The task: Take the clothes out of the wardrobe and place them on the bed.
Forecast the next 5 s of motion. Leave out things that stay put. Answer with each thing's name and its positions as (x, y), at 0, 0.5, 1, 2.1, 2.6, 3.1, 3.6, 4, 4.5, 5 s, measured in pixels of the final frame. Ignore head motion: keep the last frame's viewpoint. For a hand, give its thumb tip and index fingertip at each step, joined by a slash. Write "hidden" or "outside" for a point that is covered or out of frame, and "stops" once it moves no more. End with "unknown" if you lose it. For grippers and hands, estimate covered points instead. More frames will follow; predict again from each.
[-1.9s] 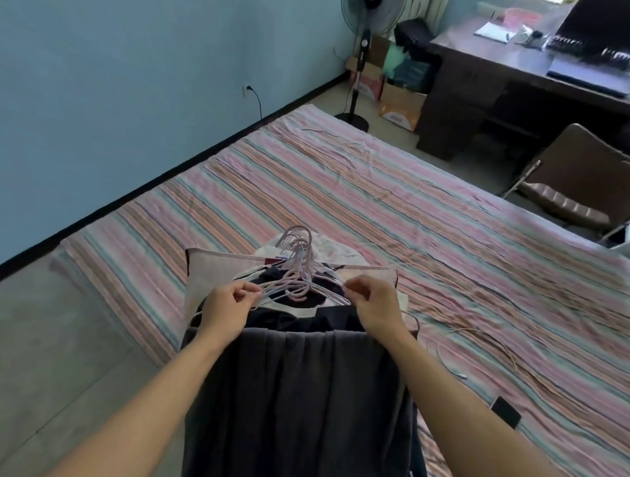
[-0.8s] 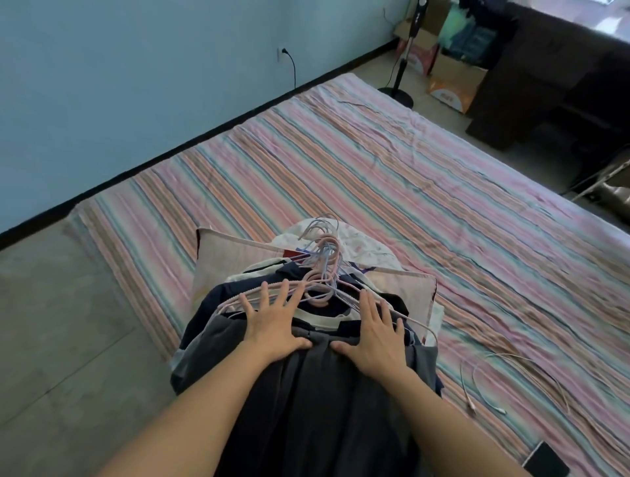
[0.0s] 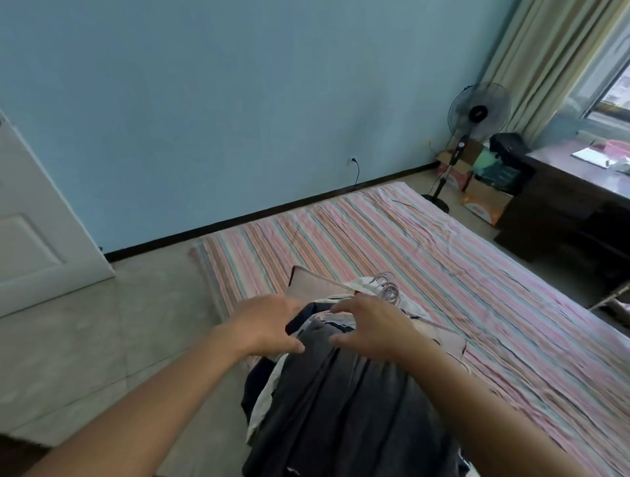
left hand: (308, 349)/(303, 307) outside/(3, 421) unknown
right hand: (330, 335)/(326, 309) outside/(30, 433) unknown

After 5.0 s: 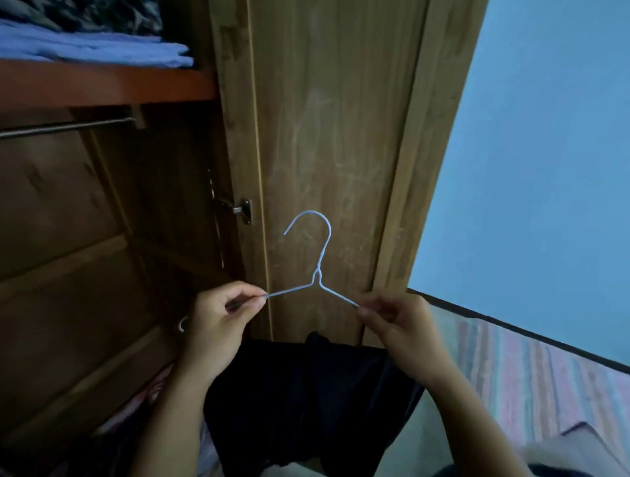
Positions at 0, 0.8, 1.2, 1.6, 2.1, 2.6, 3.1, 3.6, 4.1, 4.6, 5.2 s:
black trousers on a blue wire hanger: (310, 398) (469, 454) outside outside outside outside outside outside stops
left hand: (260, 300)/(270, 298) (464, 324)/(476, 324) (533, 380)/(543, 382) outside outside outside outside outside outside (545, 392)/(548, 360) (377, 307)/(383, 281)
right hand: (357, 310)/(355, 311) (600, 394)/(596, 385) outside outside outside outside outside outside outside (577, 407)/(596, 384) (385, 292)/(392, 274)

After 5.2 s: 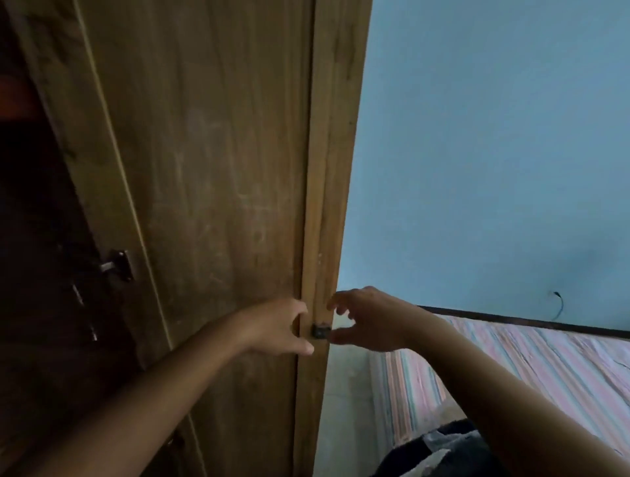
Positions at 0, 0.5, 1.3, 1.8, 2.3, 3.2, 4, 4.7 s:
navy trousers on a blue wire hanger: hidden hidden hidden hidden hidden outside outside (320, 449)
left hand: (315, 346)/(312, 313) (117, 391)/(94, 335) unknown
right hand: (323, 330)/(323, 305) (175, 346)/(165, 316) outside unknown

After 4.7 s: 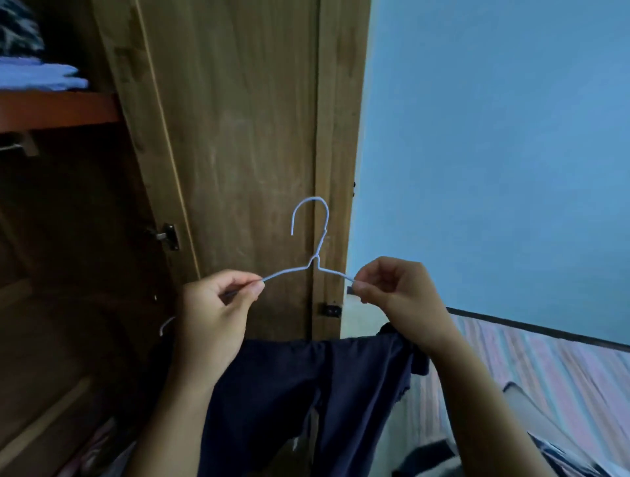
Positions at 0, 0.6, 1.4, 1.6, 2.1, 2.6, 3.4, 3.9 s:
navy trousers on a blue wire hanger: (305, 398) outside outside outside outside outside outside outside
left hand: (259, 284)/(265, 278) (419, 311)/(425, 309) (606, 453)/(625, 461) outside outside outside/(618, 465) outside/(600, 472) (572, 472)/(564, 444)
right hand: (356, 286)/(358, 289) (554, 386)/(546, 389) outside outside outside outside outside outside

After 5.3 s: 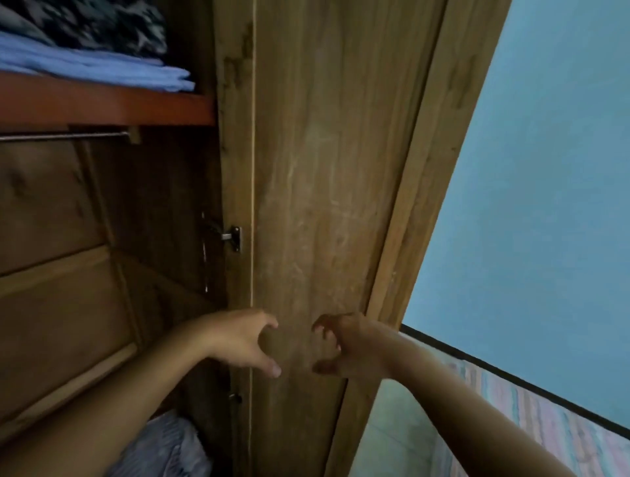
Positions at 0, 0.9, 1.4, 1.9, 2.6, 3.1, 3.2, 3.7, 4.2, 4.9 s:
dark trousers on a pink plastic hanger: hidden outside outside outside outside outside outside (143, 414) (290, 442) outside
left hand: (284, 371)/(281, 315) outside outside outside outside outside outside (81, 299)/(84, 266) (256, 307)/(250, 314) (483, 337)/(488, 330)
right hand: (311, 361)/(306, 322) outside outside outside outside outside outside (149, 296)/(154, 320) (347, 314)/(350, 338) outside

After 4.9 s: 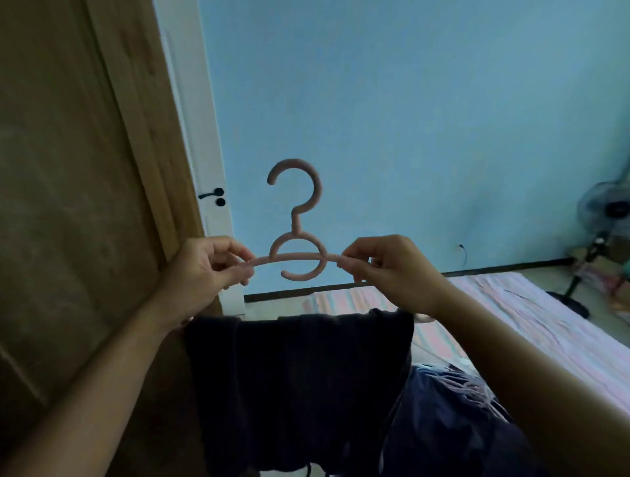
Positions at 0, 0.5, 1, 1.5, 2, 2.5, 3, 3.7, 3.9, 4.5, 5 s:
dark trousers on a pink plastic hanger: (300, 388) (361, 460) outside outside outside outside outside stops
left hand: (255, 268)/(255, 261) (341, 298)/(342, 292) (439, 356)/(440, 350) (479, 357)/(474, 352) (477, 414)/(467, 358) (461, 428)/(453, 376) (455, 437)/(452, 387) (450, 392)/(441, 352) (428, 375)/(421, 341) (276, 409)/(272, 337) outside/(54, 419)
right hand: (340, 257)/(343, 270) (456, 327)/(451, 339) (559, 404)/(556, 420) (551, 389)/(552, 401) (518, 383)/(521, 394) (482, 415)/(512, 394) (477, 423)/(508, 401) (461, 382)/(470, 356) (437, 368)/(445, 342) (288, 397)/(297, 351) (140, 453)/(134, 397)

